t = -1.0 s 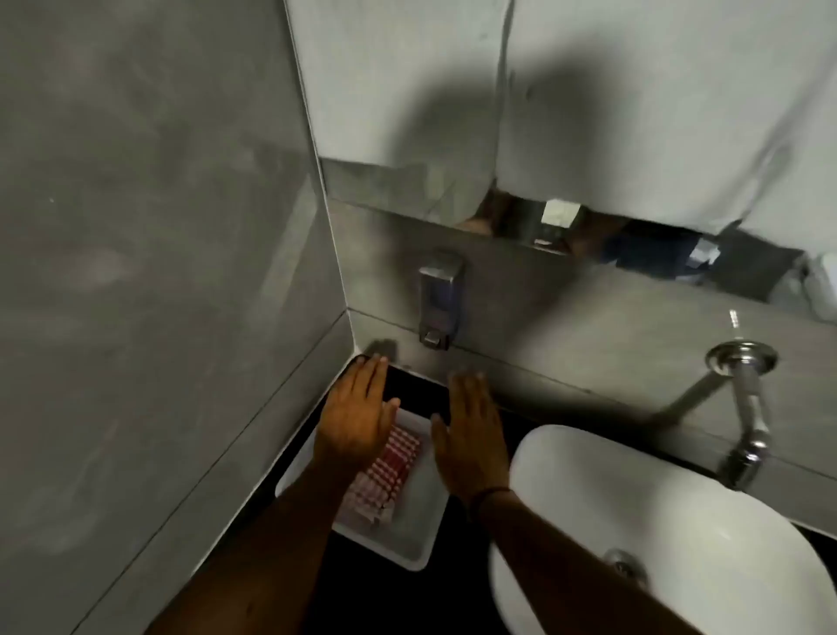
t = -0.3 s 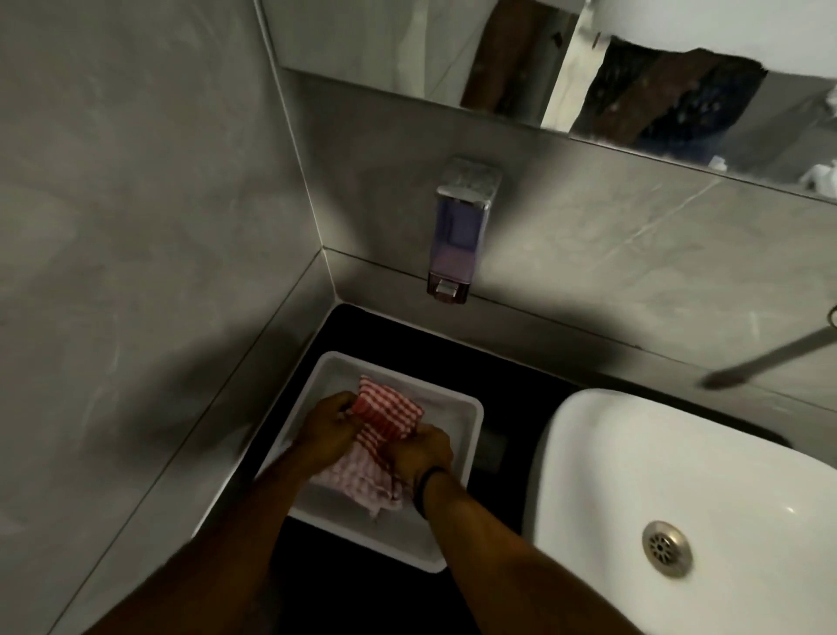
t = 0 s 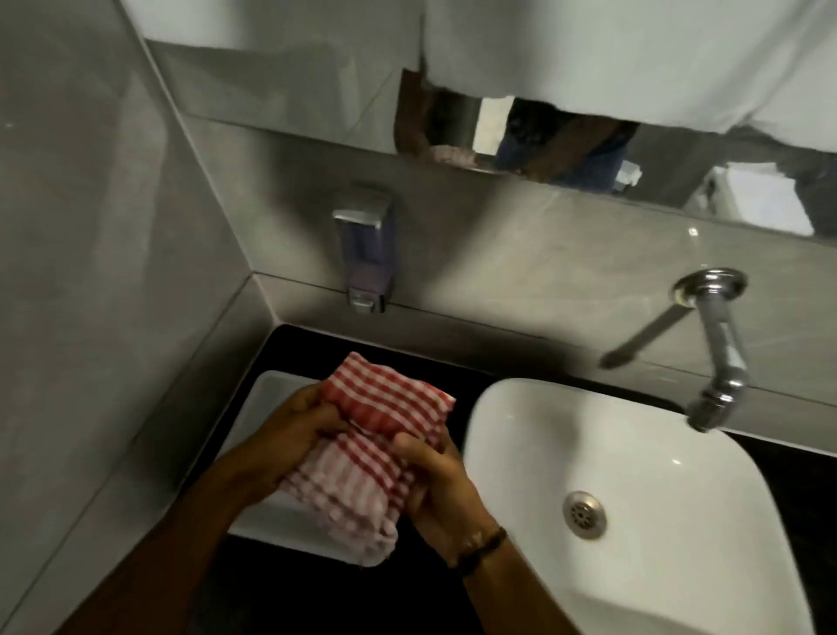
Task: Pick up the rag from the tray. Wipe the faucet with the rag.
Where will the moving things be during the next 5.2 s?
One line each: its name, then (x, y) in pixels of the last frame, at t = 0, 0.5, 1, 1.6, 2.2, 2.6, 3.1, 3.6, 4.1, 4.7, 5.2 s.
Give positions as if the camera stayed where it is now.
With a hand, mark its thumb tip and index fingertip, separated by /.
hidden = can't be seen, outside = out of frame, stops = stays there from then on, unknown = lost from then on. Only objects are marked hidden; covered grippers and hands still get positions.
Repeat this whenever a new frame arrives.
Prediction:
red and white checkered rag: (368, 452) (830, 569) (807, 273) (805, 304) (744, 295) (726, 296) (811, 323) (774, 343) (730, 310) (742, 353) (720, 320)
left hand: (349, 415)/(369, 394) (547, 456)/(504, 390) (558, 472)/(503, 395) (565, 468)/(505, 391) (569, 476)/(505, 390) (567, 475)/(504, 391) (576, 478)/(503, 388) (576, 479)/(506, 402) (579, 476)/(506, 387) (577, 477)/(509, 392) (571, 475)/(507, 393)
right hand: (383, 440)/(393, 409) outside/(799, 535) (766, 308)/(759, 293) (768, 272)/(747, 275) (717, 345)/(718, 306) (658, 370)/(671, 338) (773, 310)/(708, 321) (759, 306)/(709, 318) (720, 313)/(716, 319) (761, 348)/(725, 349) (710, 288)/(700, 324)

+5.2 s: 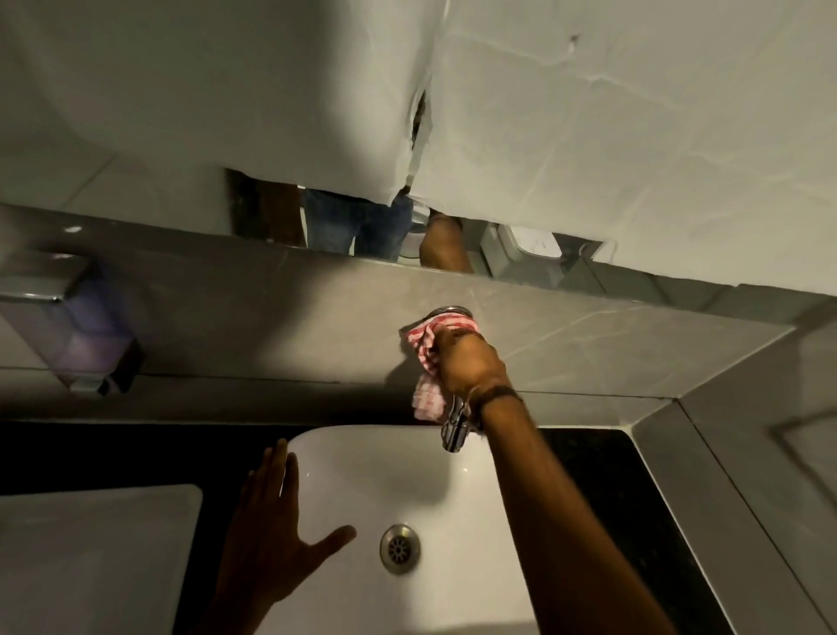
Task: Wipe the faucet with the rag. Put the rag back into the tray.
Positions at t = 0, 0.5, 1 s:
red and white checkered rag: (434, 354) (448, 445) (285, 601)
left hand: (352, 523)/(290, 451) (341, 504)/(293, 449) (256, 588)/(244, 533)
right hand: (432, 324)/(433, 354) (472, 436)/(442, 437) (303, 530)/(260, 540)

